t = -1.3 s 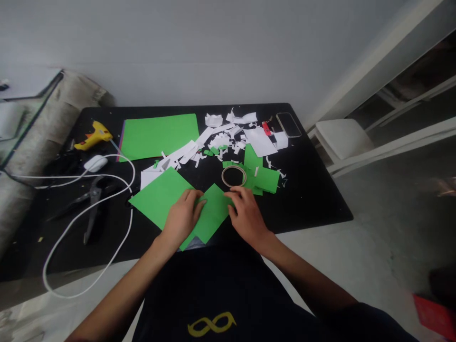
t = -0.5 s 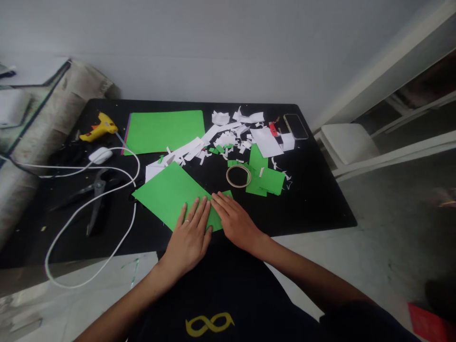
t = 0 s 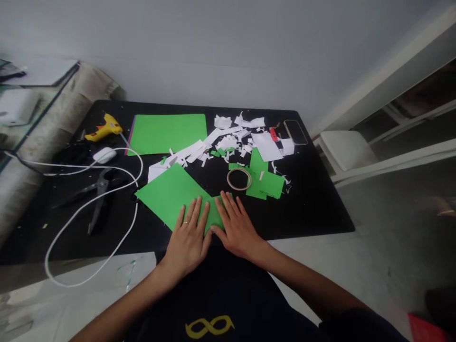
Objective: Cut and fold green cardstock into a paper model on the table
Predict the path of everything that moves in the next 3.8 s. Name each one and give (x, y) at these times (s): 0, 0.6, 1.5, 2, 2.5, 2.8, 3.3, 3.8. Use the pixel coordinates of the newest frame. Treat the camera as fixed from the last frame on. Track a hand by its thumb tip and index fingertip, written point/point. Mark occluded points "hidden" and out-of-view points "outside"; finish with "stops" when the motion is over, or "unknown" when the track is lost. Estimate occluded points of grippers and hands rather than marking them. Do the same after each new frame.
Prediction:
loose green cardstock sheet: (172, 195) (172, 195) (172, 195) (172, 195) (172, 195) (172, 195) (176, 199) (191, 195)
left hand: (211, 229)/(211, 204) (211, 228)/(211, 205) (221, 232)/(214, 203) (229, 247)/(215, 203) (229, 247)/(213, 202) (223, 242)/(212, 202) (150, 203)/(136, 197) (174, 188)/(178, 186)
right hand: (211, 227)/(215, 199) (207, 218)/(209, 192) (211, 215)/(214, 192) (211, 215)/(213, 191) (212, 216)/(214, 191) (211, 215)/(214, 189) (227, 229)/(221, 207) (232, 250)/(225, 217)

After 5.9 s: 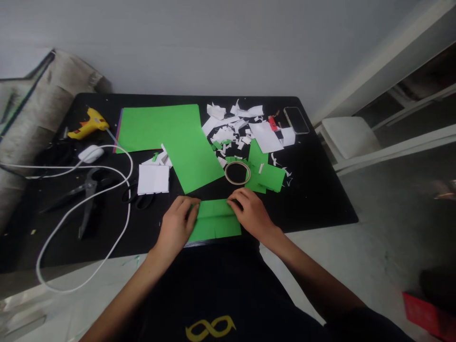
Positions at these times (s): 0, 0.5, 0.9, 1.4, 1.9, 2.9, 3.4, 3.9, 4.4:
left hand: (197, 205)/(201, 204) (199, 204)/(201, 203) (198, 204)/(200, 201) (199, 204)/(200, 203) (198, 204)/(200, 203) (207, 214)/(214, 203) (218, 203)/(218, 196) (208, 203)/(212, 194) (202, 202)/(211, 194)
right hand: (229, 199)/(226, 203) (230, 199)/(226, 202) (229, 200)/(223, 202) (224, 210)/(224, 199) (224, 213)/(217, 209) (225, 212)/(216, 208) (231, 203)/(221, 199) (225, 196)/(229, 188) (217, 196)/(213, 193)

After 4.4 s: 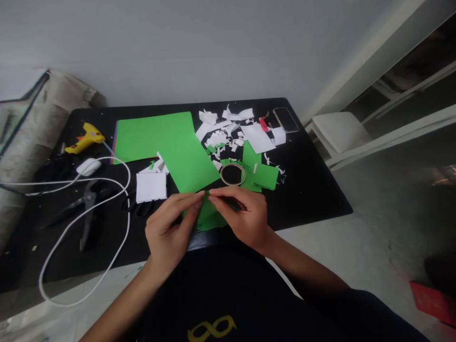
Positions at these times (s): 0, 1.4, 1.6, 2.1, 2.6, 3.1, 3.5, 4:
small folded green cardstock piece: (208, 214) (209, 219) (208, 222) (203, 229) (203, 227) (201, 223) (199, 221) (198, 216)
left hand: (199, 205)/(206, 197) (198, 209)/(204, 203) (195, 205)/(199, 200) (198, 205)/(197, 210) (190, 203)/(190, 207) (185, 207)/(187, 209) (190, 212)/(191, 213) (184, 210)/(188, 213)
right hand: (212, 197)/(207, 195) (205, 199)/(205, 199) (205, 201)/(205, 202) (206, 209)/(205, 208) (212, 208)/(213, 208) (213, 210)/(217, 206) (211, 211)/(214, 210) (217, 204)/(225, 208)

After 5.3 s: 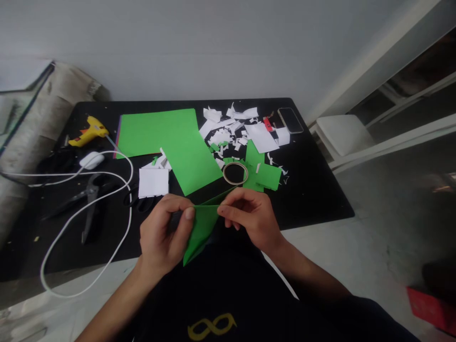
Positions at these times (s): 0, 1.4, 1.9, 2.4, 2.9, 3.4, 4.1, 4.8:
small folded green cardstock piece: (203, 223) (208, 228) (206, 231) (208, 236) (210, 234) (208, 230) (205, 219) (205, 225)
left hand: (189, 211)/(191, 212) (189, 213)/(187, 200) (186, 211)/(187, 207) (193, 209)/(186, 202) (195, 211)/(198, 209) (191, 219)/(187, 218) (197, 216)/(195, 212) (199, 216)/(198, 215)
right hand: (213, 210)/(222, 211) (216, 222)/(210, 211) (208, 215)/(209, 223) (205, 220)/(213, 230) (204, 209)/(206, 215) (210, 205)/(207, 212) (210, 214)/(203, 213) (213, 211)/(206, 214)

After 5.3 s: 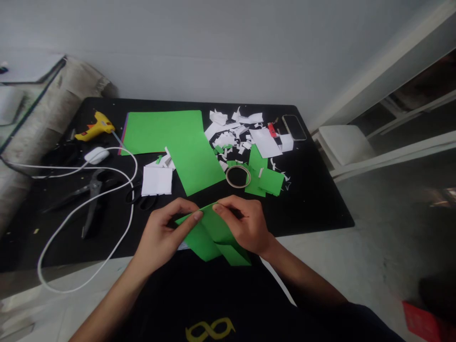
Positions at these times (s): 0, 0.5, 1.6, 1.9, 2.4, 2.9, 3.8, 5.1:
small folded green cardstock piece: (210, 234) (207, 229) (211, 225) (211, 226) (212, 224) stops
left hand: (200, 213)/(200, 214) (196, 204)/(193, 199) (202, 211)/(209, 206) (202, 210)/(207, 205) (203, 221)/(212, 213) (209, 230)/(214, 216) (214, 242)/(217, 218) (209, 241)/(212, 222)

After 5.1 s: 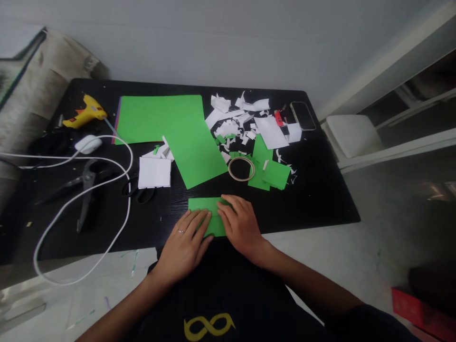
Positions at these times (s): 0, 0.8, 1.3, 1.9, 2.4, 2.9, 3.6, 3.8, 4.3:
small folded green cardstock piece: (214, 217) (214, 216) (215, 217) (212, 217) (212, 217) (215, 230) (211, 210) (211, 217) (215, 225)
left hand: (210, 235)/(213, 215) (210, 235)/(214, 216) (210, 234)/(215, 215) (198, 236)/(202, 215) (193, 234)/(197, 212) (192, 241)/(201, 229) (199, 211)/(200, 204) (191, 212)/(197, 207) (188, 215)/(198, 224)
right hand: (220, 210)/(215, 204) (216, 196)/(211, 196) (215, 198)/(209, 194) (216, 198)/(208, 191) (216, 199)/(209, 194) (232, 240)/(217, 232) (221, 211)/(220, 203) (230, 209)/(223, 206) (237, 215)/(239, 223)

